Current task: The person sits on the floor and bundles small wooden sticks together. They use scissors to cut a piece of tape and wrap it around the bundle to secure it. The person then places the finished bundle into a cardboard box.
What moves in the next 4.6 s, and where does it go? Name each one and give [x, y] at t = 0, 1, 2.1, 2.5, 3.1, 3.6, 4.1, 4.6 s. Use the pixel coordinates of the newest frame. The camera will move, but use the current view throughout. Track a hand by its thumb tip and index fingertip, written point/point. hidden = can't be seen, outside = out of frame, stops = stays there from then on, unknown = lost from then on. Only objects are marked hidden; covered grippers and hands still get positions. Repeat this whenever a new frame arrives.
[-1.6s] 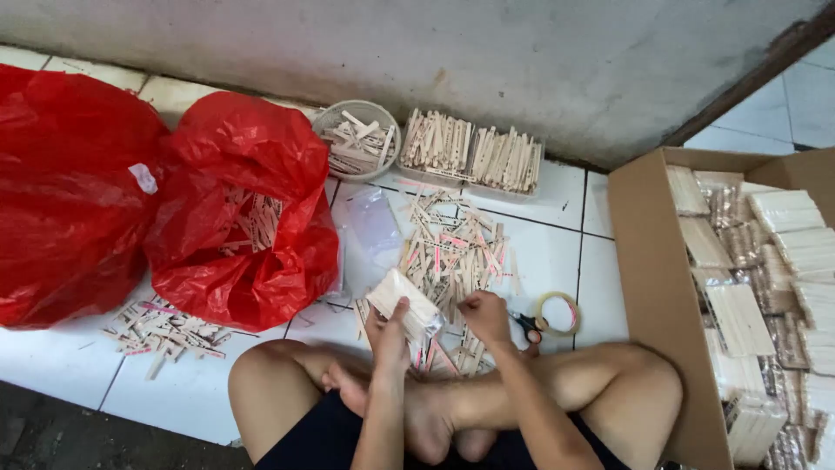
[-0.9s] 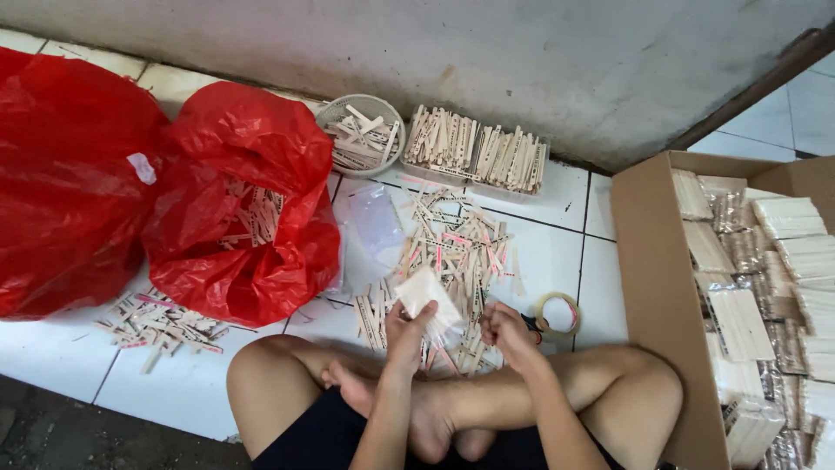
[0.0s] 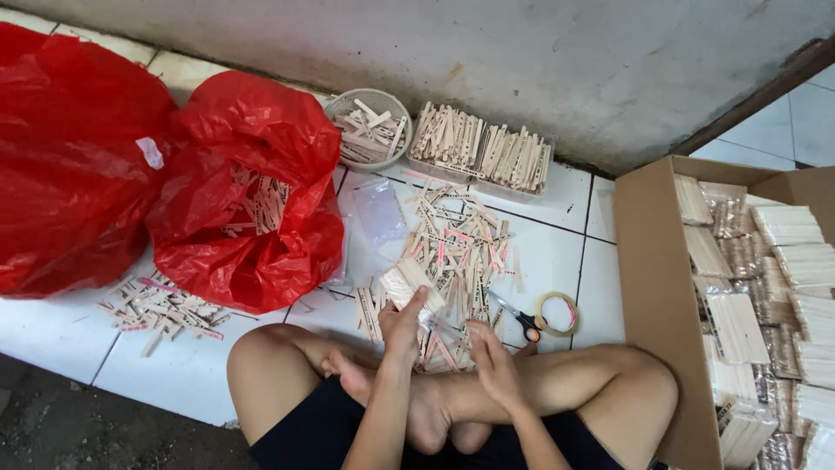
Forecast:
bundle of wooden sticks in clear plastic bag: [412, 287] [404, 286] [400, 287] [404, 285] [417, 289] [430, 287] [428, 296] [400, 291]
flat wooden stick: [470, 333] [436, 326] [432, 324] [431, 318] [439, 320] [451, 322] [450, 331] hidden
left hand: [425, 288]/[417, 288] [418, 287]/[411, 281] [415, 285]/[407, 283] [418, 287]/[407, 279] [431, 293]/[426, 290] [450, 311]/[436, 294] [440, 304]/[434, 293] [409, 278]/[401, 289]
right hand: [476, 336]/[462, 327] [443, 332]/[429, 328] [436, 333]/[430, 319] [434, 332]/[432, 316] [445, 331]/[439, 319] [455, 330]/[455, 326] [449, 336]/[465, 337] [459, 279]/[463, 275]

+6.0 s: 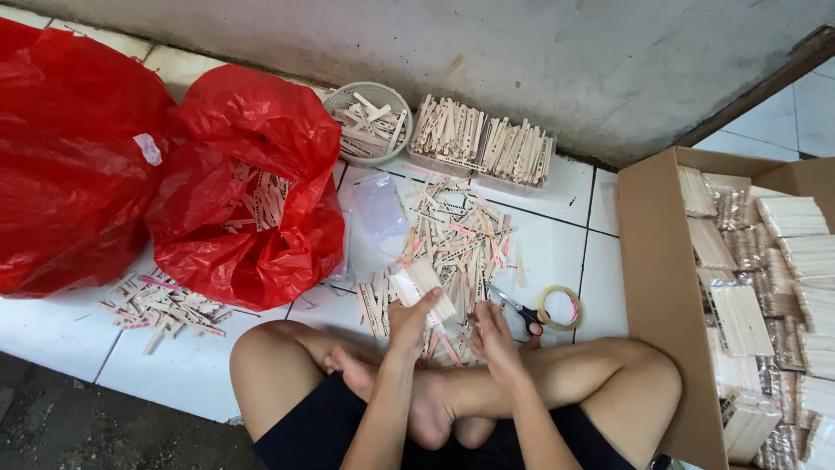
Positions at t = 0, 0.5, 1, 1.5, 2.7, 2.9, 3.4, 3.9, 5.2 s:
bundle of wooden sticks in clear plastic bag: [423, 290] [405, 286] [403, 287] [410, 284] [432, 286] [432, 289] [440, 300] [401, 294] [432, 290]
flat wooden stick: [474, 322] [440, 323] [433, 319] [439, 317] [459, 317] [455, 318] [458, 328] hidden hidden
flat wooden stick: hidden hidden hidden hidden hidden hidden hidden [470, 302] [492, 308]
left hand: [445, 286]/[431, 291] [420, 279]/[413, 279] [417, 280]/[408, 277] [429, 280]/[416, 297] [455, 305]/[443, 284] [449, 299]/[441, 286] [448, 298]/[442, 287] [413, 273]/[381, 295] [430, 277]/[427, 276]
right hand: [482, 300]/[473, 311] [445, 337]/[439, 321] [438, 332]/[434, 315] [443, 329]/[439, 314] [462, 324]/[460, 319] [457, 327]/[455, 319] [458, 332]/[471, 334] [469, 313]/[471, 298] [490, 295]/[488, 299]

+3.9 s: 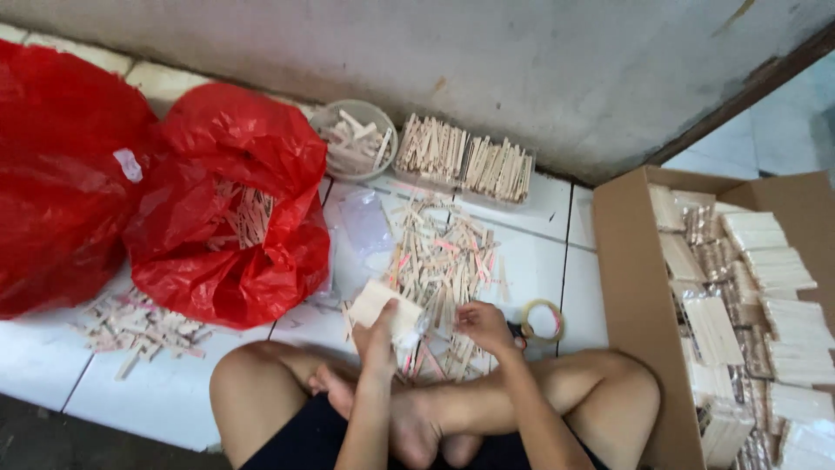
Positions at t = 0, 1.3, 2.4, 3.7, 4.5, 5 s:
bundle of wooden sticks in clear plastic bag: [386, 311] [418, 306] [432, 320] [448, 355] [438, 327] hidden
roll of clear tape: [541, 321] [541, 321] [541, 321] [541, 321] [540, 316] [481, 325]
flat wooden stick: [455, 317] [477, 323] hidden hidden hidden hidden
left hand: [399, 290]/[366, 313] [415, 294]/[412, 292] [443, 316]/[435, 320] [446, 324]/[451, 324] [446, 307]/[431, 293] [484, 339]/[476, 281]
right hand: [454, 329]/[456, 313] [475, 310]/[473, 314] [430, 347]/[459, 322] [459, 324]/[456, 324] [518, 327]/[529, 330] [479, 357]/[476, 345]

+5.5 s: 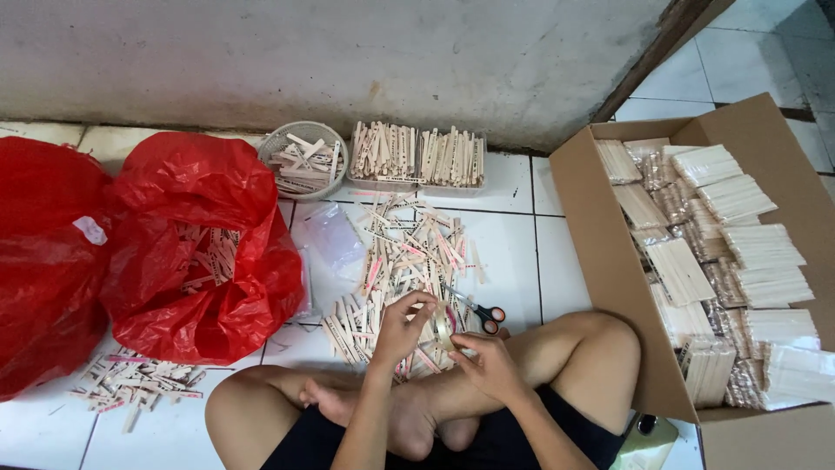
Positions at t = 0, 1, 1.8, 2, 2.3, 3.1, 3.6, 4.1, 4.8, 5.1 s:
bundle of wooden sticks in clear plastic bag: hidden hidden hidden hidden hidden hidden [407, 318] [410, 320] [439, 345] [441, 346]
roll of clear tape: [444, 326] [446, 352] [448, 351] [522, 297] stops
black-handled scissors: [481, 312] [485, 312] [482, 323] [502, 306] [480, 292] [487, 298] [494, 304] stops
piece of clear tape: hidden hidden hidden [431, 308] [430, 314] [439, 291] [454, 275] [444, 273] [484, 293] [486, 291]
left hand: [435, 303]/[439, 304] [428, 307]/[437, 303] [427, 299]/[434, 303] [431, 311]/[429, 295] [452, 347]/[422, 276] [442, 335]/[429, 284] [395, 318]/[370, 301] [394, 305]/[381, 299] [422, 329]/[413, 322] [420, 329]/[419, 323]
right hand: [450, 354]/[449, 336] [491, 324]/[495, 310] [502, 344]/[487, 324] [516, 322]/[506, 304] [484, 325]/[482, 314] [441, 293]/[454, 278] [435, 297]/[455, 263] [423, 300]/[451, 260] [452, 317]/[490, 281] [456, 316]/[492, 278]

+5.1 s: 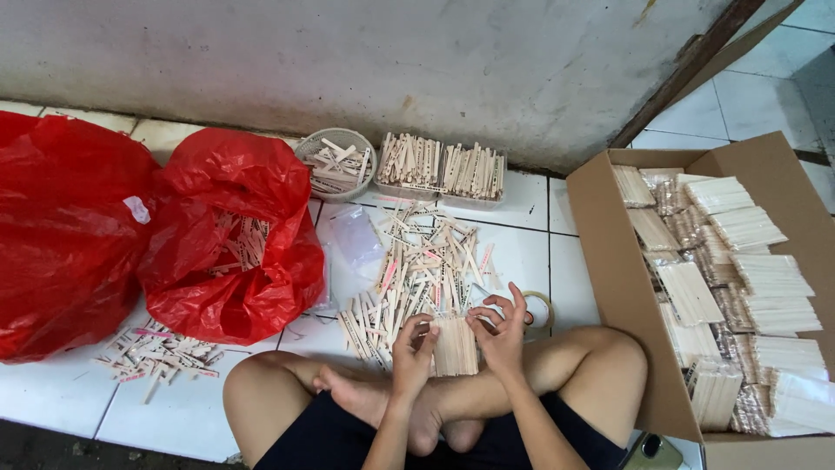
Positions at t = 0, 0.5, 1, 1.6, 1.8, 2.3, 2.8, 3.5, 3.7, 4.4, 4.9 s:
piece of clear tape: [501, 296] [501, 293] [494, 287] hidden hidden hidden hidden [474, 322] [473, 324] [458, 329] [458, 329]
left hand: [436, 326]/[435, 321] [438, 329]/[433, 321] [438, 325]/[437, 313] [436, 317]/[432, 318] [440, 317]/[433, 320] [440, 312]/[427, 321] [449, 317]/[444, 311] [444, 322]/[441, 330] [444, 326]/[450, 325] [444, 329]/[456, 318] [440, 328]/[454, 318]
right hand: [471, 319]/[508, 285] [471, 319]/[507, 280] [470, 319]/[496, 275] [474, 319]/[480, 278] [471, 319]/[473, 283] [470, 320]/[464, 298] [475, 323]/[465, 298] [476, 348]/[489, 312] [476, 347]/[488, 317] [459, 336]/[485, 334] [454, 335]/[476, 332]

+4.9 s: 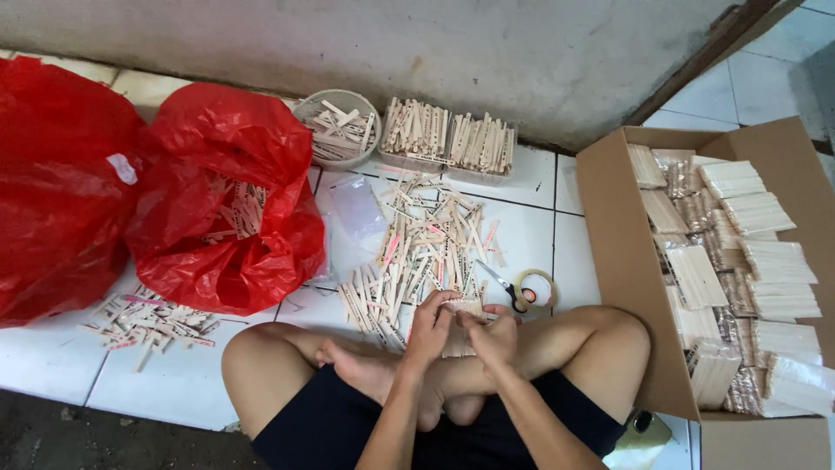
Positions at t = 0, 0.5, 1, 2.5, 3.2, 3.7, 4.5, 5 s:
bundle of wooden sticks in clear plastic bag: [461, 328] [460, 325] [463, 330] [672, 215] stops
flat wooden stick: hidden hidden hidden hidden [448, 276] [435, 290] [446, 323] [456, 283]
flat wooden stick: hidden hidden hidden hidden [402, 265] [432, 265] [441, 294] hidden
left hand: [446, 305]/[461, 296] [448, 303]/[464, 287] [455, 301]/[463, 287] [421, 312]/[407, 288] [402, 281]/[397, 274] [435, 274]/[437, 269] [443, 309]/[440, 279] [400, 266]/[399, 267]
right hand: [459, 312]/[481, 310] [460, 330]/[481, 301] [469, 306]/[467, 298] [536, 277]/[534, 275] [450, 287]/[450, 281] [434, 280]/[435, 274] [440, 326]/[440, 320] [451, 282]/[456, 277]

